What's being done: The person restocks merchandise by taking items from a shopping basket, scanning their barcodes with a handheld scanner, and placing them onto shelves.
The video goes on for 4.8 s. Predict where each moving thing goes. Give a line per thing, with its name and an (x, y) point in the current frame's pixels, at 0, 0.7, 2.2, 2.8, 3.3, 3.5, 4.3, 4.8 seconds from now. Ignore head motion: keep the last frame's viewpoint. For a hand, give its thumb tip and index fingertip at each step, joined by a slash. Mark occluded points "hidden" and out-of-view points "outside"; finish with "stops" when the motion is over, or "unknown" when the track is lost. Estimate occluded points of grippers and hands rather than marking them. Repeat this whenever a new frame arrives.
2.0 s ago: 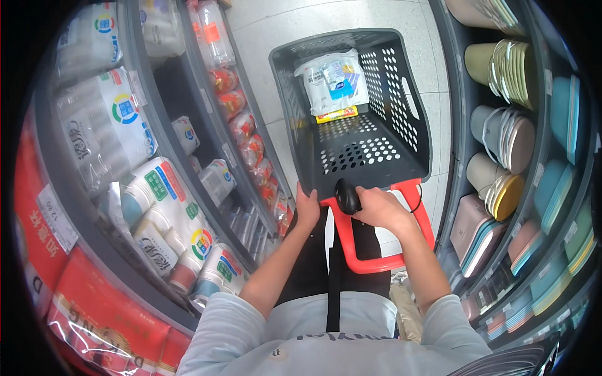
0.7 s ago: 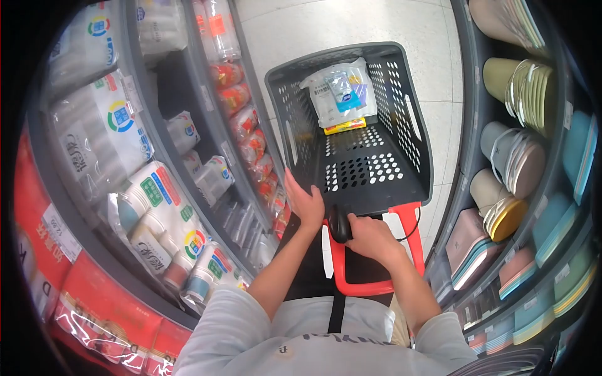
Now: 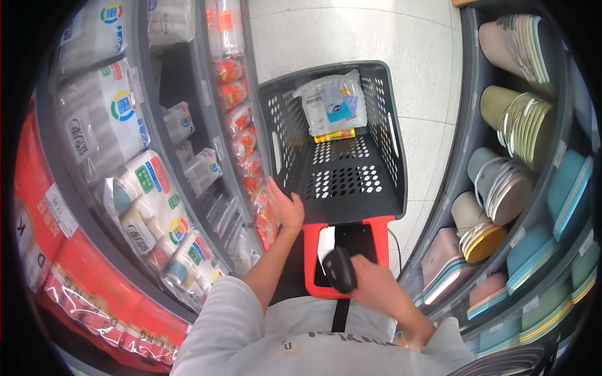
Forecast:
black shopping basket with red handle: (337, 155) (220, 294) stops
black handheld barcode scanner: (340, 270) (381, 269) hidden outside hidden hidden hidden hidden
clear bag of plastic cups: (331, 102) (331, 81) hidden outside hidden hidden hidden hidden
left hand: (293, 193)/(269, 177) (316, 93)/(312, 79) unknown
right hand: (347, 285)/(351, 266) (354, 275)/(370, 269) (396, 268)/(404, 243) outside unknown

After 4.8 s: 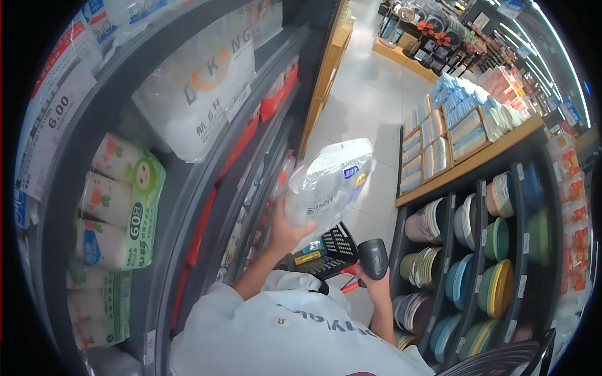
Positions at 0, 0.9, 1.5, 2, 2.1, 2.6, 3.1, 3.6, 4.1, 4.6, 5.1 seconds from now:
black handheld barcode scanner: (373, 258) (375, 255) (392, 285) (399, 319) (398, 323) (414, 333) (429, 326) (397, 309) (394, 329) (391, 344) (398, 336)
clear bag of plastic cups: (328, 186) (328, 215) (369, 273) (369, 328) (369, 333) (362, 307) (359, 295) (392, 308) (370, 320) (402, 337) (393, 314)
left hand: (312, 224)/(293, 192) (303, 236)/(304, 210) (331, 299)/(327, 261) (339, 353)/(322, 330) (342, 355)/(324, 335) (344, 332)/(325, 309) (343, 321)/(323, 296) (353, 336)/(348, 301) (336, 333)/(338, 310) (370, 355)/(378, 334) (365, 334)/(369, 317)
right hand: (354, 271)/(358, 265) (359, 259)/(362, 254) (406, 270)/(403, 264) (403, 311)/(403, 302) (400, 317)/(402, 308) (419, 325)/(419, 320) (429, 321)/(428, 318) (405, 297)/(407, 288) (396, 289)/(384, 280) (405, 336)/(400, 328) (412, 329)/(408, 331)

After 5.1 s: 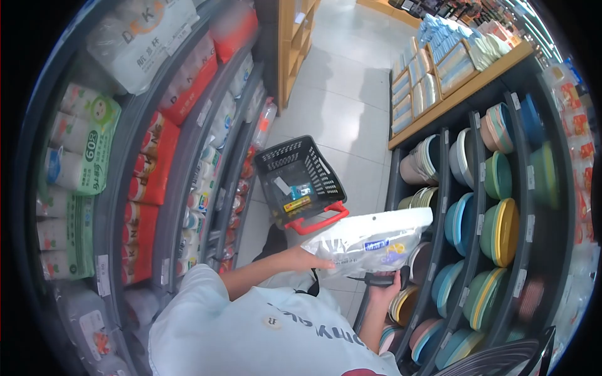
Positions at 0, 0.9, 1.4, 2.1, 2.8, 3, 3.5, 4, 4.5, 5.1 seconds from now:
black handheld barcode scanner: (384, 278) (358, 226) (366, 217) (363, 236) (360, 250) (360, 248) (354, 243) (341, 229) (336, 226) (334, 226)
clear bag of plastic cups: (367, 243) (257, 141) (247, 135) (246, 142) (248, 128) (246, 132) (244, 146) (244, 151) (253, 143) hidden
left hand: (333, 267)/(339, 247) (260, 159)/(249, 151) (248, 151)/(236, 146) (243, 158)/(237, 158) (231, 153)/(229, 158) (231, 156)/(230, 160) (228, 169)/(228, 174) (240, 168)/(237, 170) (243, 160)/(236, 155) (237, 148)/(231, 154)
right hand: (400, 270)/(395, 271) (363, 218)/(357, 220) (361, 213)/(356, 219) (351, 232)/(346, 239) (349, 249)/(346, 253) (348, 248)/(346, 251) (346, 241)/(346, 242) (331, 233)/(333, 232) (325, 232)/(328, 228) (325, 232)/(328, 227)

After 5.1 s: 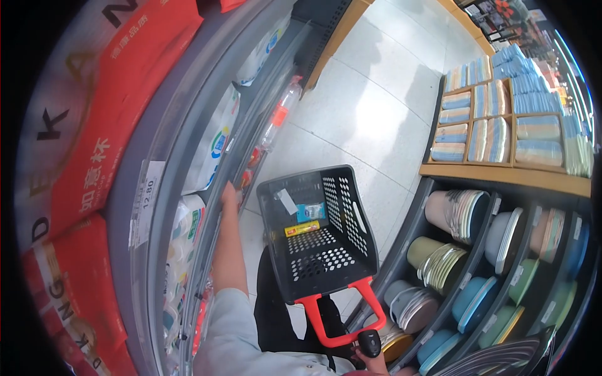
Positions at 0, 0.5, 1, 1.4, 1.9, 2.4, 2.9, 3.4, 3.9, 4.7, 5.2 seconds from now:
black shopping basket with red handle: (317, 236) (317, 236) (317, 236) (317, 236) (317, 236) (317, 236) (320, 238) (323, 254) (315, 276) (290, 312) (280, 332)
black handheld barcode scanner: (369, 344) (371, 347) outside hidden hidden hidden (389, 370) (352, 360) (300, 363) outside outside
left hand: (234, 170)/(223, 172) (234, 182)/(224, 188) (324, 314)/(324, 302) unknown
right hand: (356, 351)/(360, 342) (357, 354)/(360, 346) outside/(433, 371) unknown

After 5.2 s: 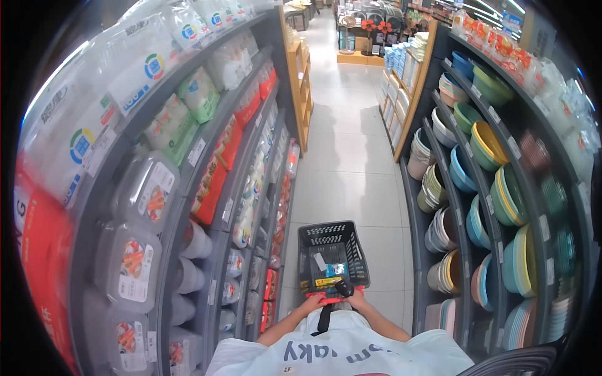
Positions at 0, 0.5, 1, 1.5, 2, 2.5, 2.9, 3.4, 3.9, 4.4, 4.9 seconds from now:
black shopping basket with red handle: (332, 260) (317, 285) (308, 306) (321, 328) (322, 350) (307, 369) outside outside outside outside outside
black handheld barcode scanner: (344, 289) (314, 322) (311, 343) (341, 361) outside outside outside outside outside outside outside
left hand: (328, 303)/(327, 298) (299, 327)/(298, 320) (297, 351)/(298, 344) (323, 372)/(321, 368) outside outside outside outside outside outside outside
right hand: (339, 300)/(340, 291) (310, 334)/(312, 324) (311, 356)/(311, 348) (337, 371)/(337, 363) outside outside outside outside outside outside outside

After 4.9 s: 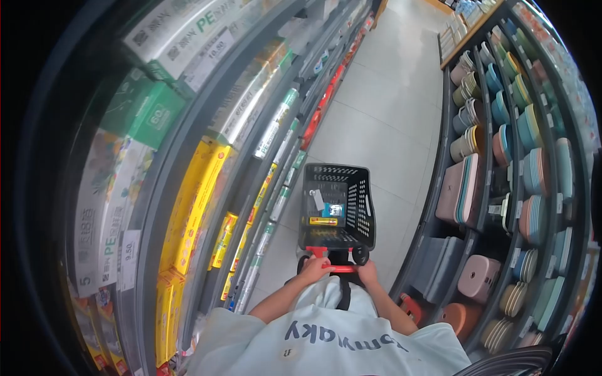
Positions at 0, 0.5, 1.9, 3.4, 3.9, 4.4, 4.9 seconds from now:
black handheld barcode scanner: (360, 255) (366, 259) hidden (341, 234) (361, 245) (373, 268) (344, 257)
yellow box of cling film: (324, 222) (324, 222) (328, 217) (300, 254) (248, 174) (247, 185) (248, 184)
left hand: (333, 270)/(327, 265) (325, 238)/(322, 237) (326, 229)/(318, 223) (289, 267)/(288, 243) (250, 187)/(232, 169) (250, 199)/(235, 183) (248, 200)/(236, 185)
right hand: (354, 266)/(359, 257) (360, 264)/(364, 259) (376, 280)/(371, 274) (327, 251)/(329, 239) (348, 258)/(354, 251) (360, 277)/(368, 266) (341, 269)/(343, 254)

